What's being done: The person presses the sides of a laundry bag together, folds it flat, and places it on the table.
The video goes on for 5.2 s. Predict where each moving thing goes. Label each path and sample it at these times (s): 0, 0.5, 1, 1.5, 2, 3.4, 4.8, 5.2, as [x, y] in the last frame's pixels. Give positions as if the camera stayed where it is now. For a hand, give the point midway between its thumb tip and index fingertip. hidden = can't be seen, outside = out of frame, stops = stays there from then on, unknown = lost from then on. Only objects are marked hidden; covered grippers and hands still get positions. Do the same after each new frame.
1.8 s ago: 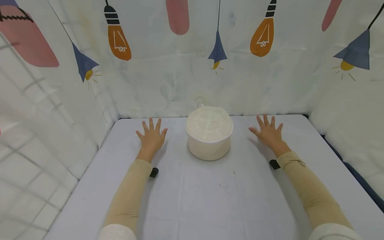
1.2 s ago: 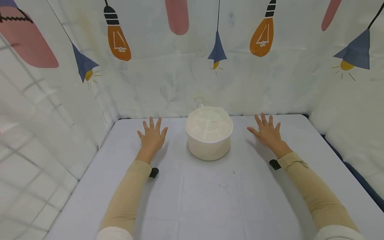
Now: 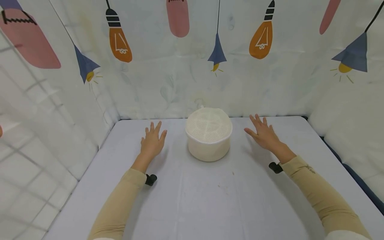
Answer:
left hand: [156, 126] [159, 124] [162, 122] [167, 119] [171, 118] [182, 122] stops

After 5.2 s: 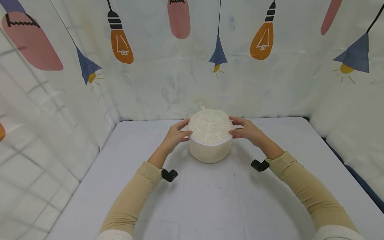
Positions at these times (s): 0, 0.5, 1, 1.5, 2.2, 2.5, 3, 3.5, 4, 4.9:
left hand: [185, 125] [185, 126] [185, 128] [185, 129] [185, 130] [185, 131] [185, 132] [185, 133] stops
right hand: [225, 126] [224, 126] [224, 127] [223, 128] [222, 129] [222, 129] [222, 130] [222, 131] stops

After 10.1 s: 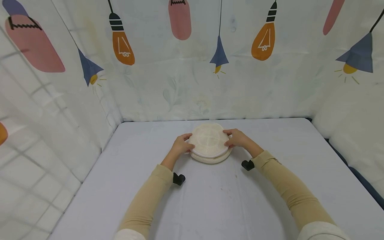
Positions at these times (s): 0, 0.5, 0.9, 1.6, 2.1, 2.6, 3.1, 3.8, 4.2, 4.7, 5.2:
right hand: [219, 138] [218, 139] [218, 139] [218, 139] [218, 139] [218, 138] [218, 137] [217, 135] [213, 135] [208, 138] [207, 141]

